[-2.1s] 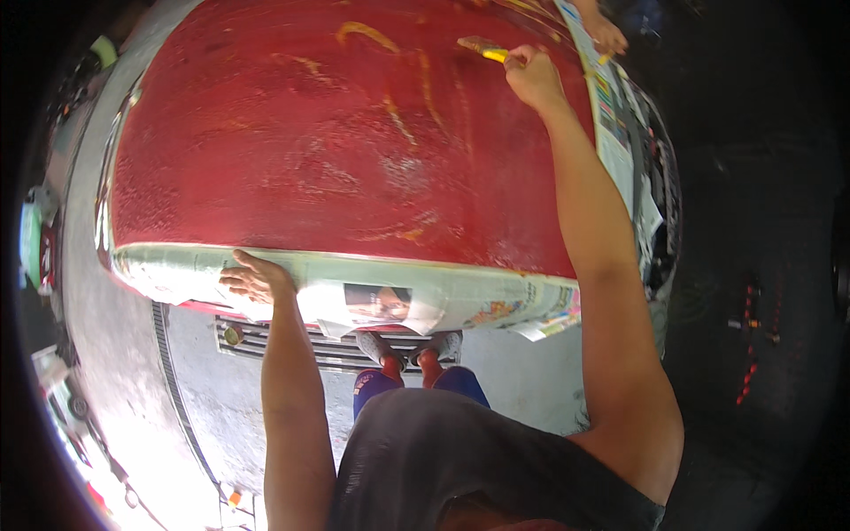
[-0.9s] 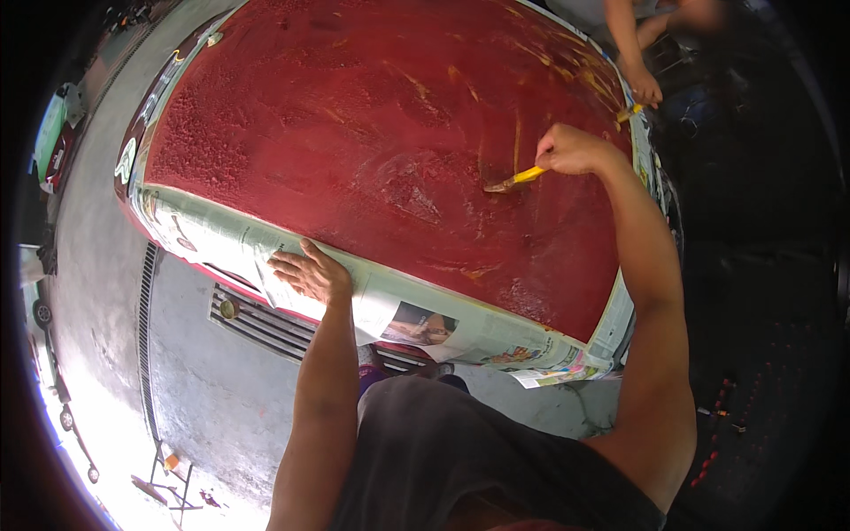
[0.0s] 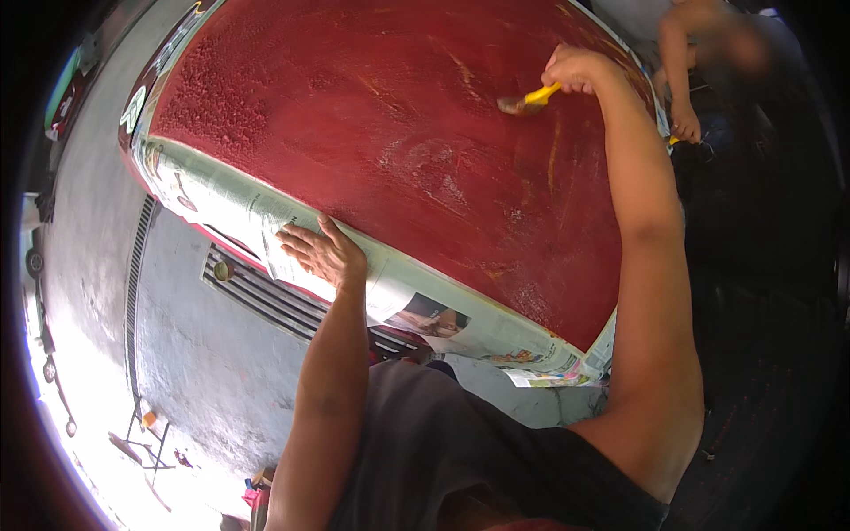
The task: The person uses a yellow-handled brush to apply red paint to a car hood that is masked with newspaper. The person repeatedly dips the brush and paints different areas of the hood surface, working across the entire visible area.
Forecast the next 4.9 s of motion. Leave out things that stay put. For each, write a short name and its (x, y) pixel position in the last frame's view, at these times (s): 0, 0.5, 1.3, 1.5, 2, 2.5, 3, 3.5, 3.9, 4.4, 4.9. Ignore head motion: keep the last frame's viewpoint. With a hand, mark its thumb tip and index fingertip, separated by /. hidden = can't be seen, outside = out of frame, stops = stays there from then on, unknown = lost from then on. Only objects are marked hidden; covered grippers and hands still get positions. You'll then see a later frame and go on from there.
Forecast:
yellow-handled paintbrush: (534, 98) (562, 270) (571, 327) (603, 286) (612, 303) (611, 289) (609, 307) (604, 315) (635, 256) (636, 257) (643, 162)
right hand: (552, 83)/(562, 86) (590, 261)/(588, 259) (576, 342)/(577, 338) (606, 302)/(606, 299) (617, 316)/(616, 313) (618, 304)/(615, 299) (623, 313)/(620, 311) (612, 329)/(611, 324) (640, 266)/(639, 266) (652, 258)/(649, 256) (650, 172)/(648, 171)

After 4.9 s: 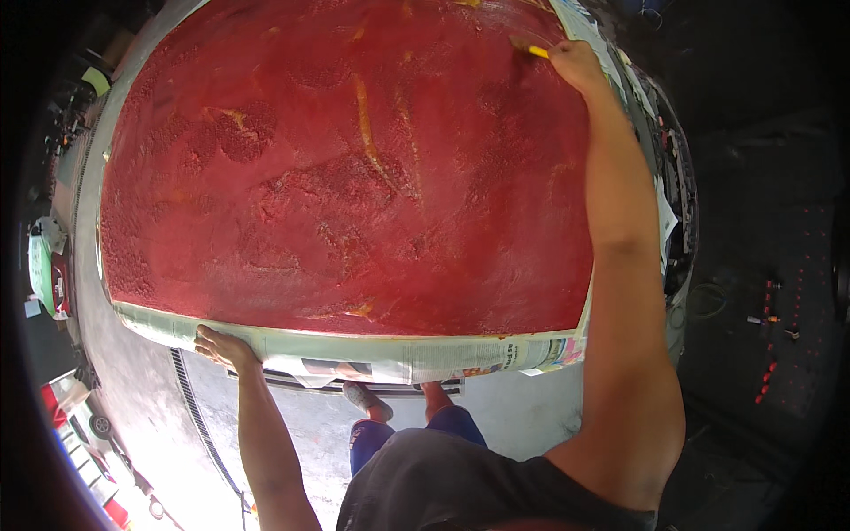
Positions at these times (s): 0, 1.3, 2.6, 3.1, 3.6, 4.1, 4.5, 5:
yellow-handled paintbrush: (535, 50) (546, 134) (612, 161) (595, 98) (599, 81) (601, 62) (597, 64) (613, 77)
right hand: (551, 57)/(551, 57) (571, 115)/(571, 115) (632, 171)/(632, 179) (609, 100)/(605, 103) (610, 93)/(612, 81) (607, 72)/(610, 67) (609, 72)/(609, 66) (626, 92)/(623, 82)

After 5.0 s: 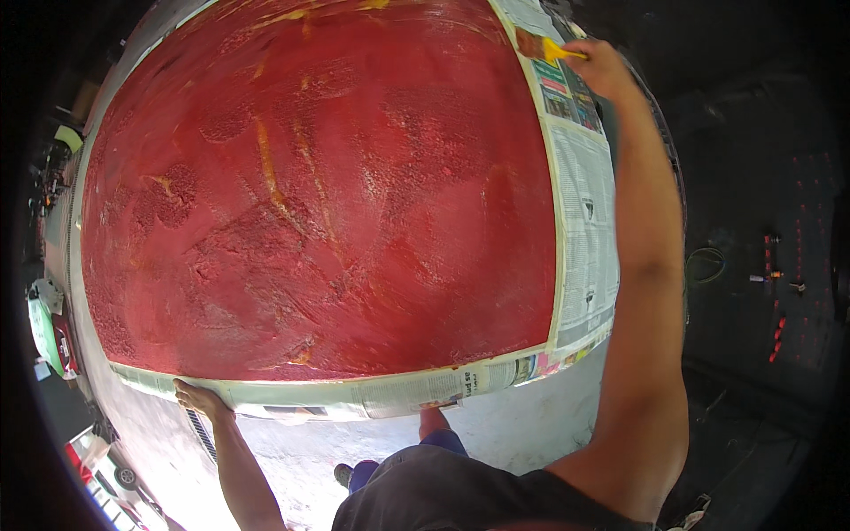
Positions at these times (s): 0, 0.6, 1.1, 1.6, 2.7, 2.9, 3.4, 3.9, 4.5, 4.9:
yellow-handled paintbrush: (550, 49) (561, 109) (562, 217) (566, 183) (563, 162) (556, 250) (247, 122) (352, 222) (373, 286) (601, 207)
left hand: (172, 381)/(178, 390) (173, 377)/(182, 384) (173, 374)/(184, 383) (175, 371)/(180, 386) stops
right hand: (568, 63)/(564, 53) (581, 131)/(576, 114) (575, 246)/(575, 227) (584, 199)/(576, 196) (580, 204)/(577, 181) (573, 271)/(567, 251) (271, 111)/(267, 105) (375, 205)/(371, 192) (406, 286)/(402, 267) (618, 226)/(615, 219)

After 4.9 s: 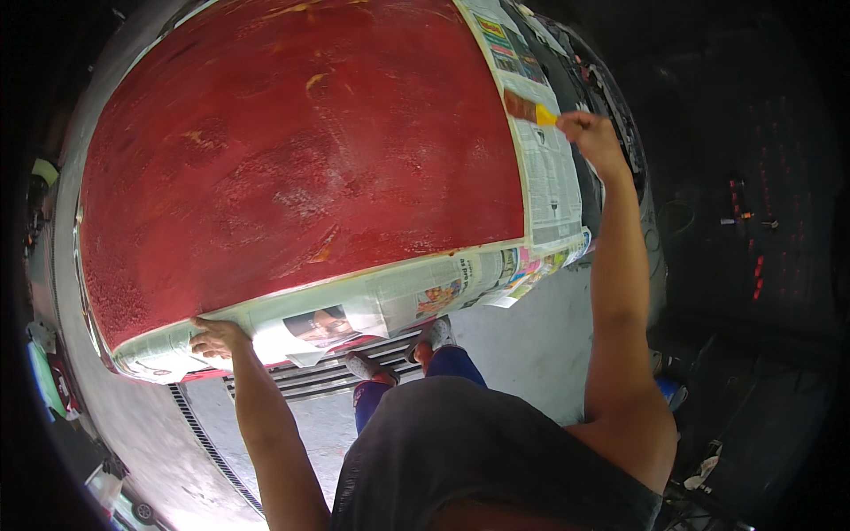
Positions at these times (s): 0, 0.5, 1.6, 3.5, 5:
yellow-handled paintbrush: (542, 115) (531, 135) (494, 73) (502, 102) (521, 175)
right hand: (557, 125)/(555, 124) (546, 131)/(546, 131) (505, 77)/(504, 70) (512, 115)/(507, 99) (533, 187)/(532, 185)

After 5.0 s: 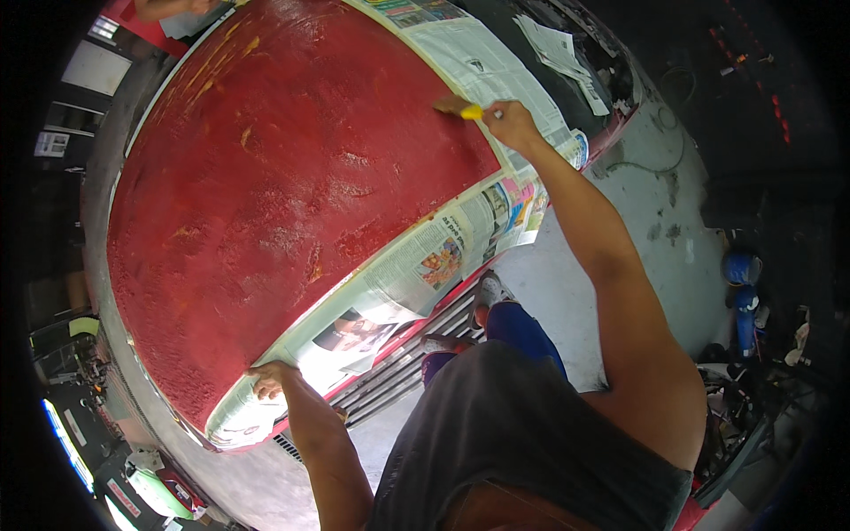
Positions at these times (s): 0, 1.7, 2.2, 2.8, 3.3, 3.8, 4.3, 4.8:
yellow-handled paintbrush: (470, 112) (502, 108) (468, 100) (426, 50) (474, 120) (408, 163) (401, 198) (320, 277)
left hand: (244, 371)/(256, 396) (282, 352)/(284, 371) (305, 339)/(311, 359) (310, 346)/(314, 364) (313, 343)/(316, 363) (314, 341)/(317, 362) stops
right hand: (486, 117)/(487, 115) (533, 141)/(524, 133) (482, 112)/(480, 104) (442, 57)/(440, 53) (487, 114)/(481, 109) (429, 144)/(424, 146) (418, 202)/(412, 186) (353, 276)/(342, 268)

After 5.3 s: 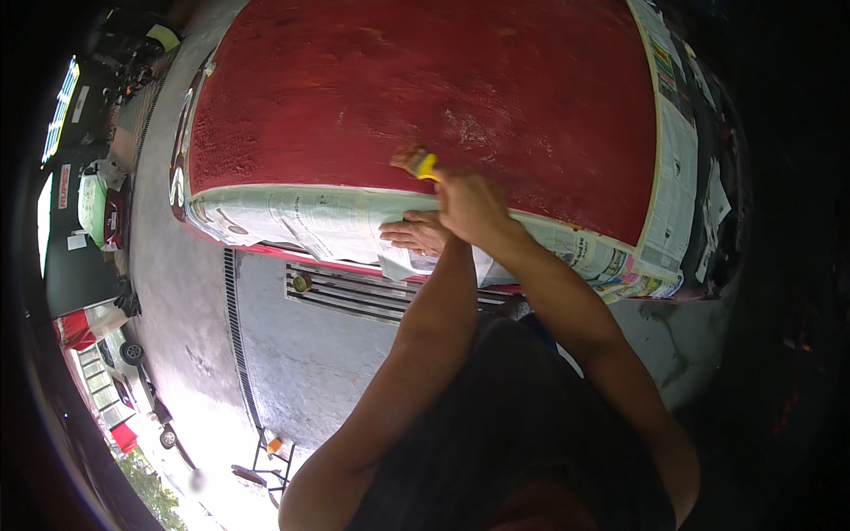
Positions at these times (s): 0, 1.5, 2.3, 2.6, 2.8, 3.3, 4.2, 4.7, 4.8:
yellow-handled paintbrush: (424, 166) (599, 179) (631, 193) (635, 236) (652, 149) (637, 253) (642, 251) (696, 245) (665, 246)
right hand: (453, 194)/(448, 176) (605, 202)/(606, 189) (634, 223)/(637, 212) (640, 254)/(643, 241) (659, 167)/(659, 159) (641, 271)/(644, 263) (658, 266)/(649, 268) (693, 272)/(685, 260) (674, 265)/(669, 255)

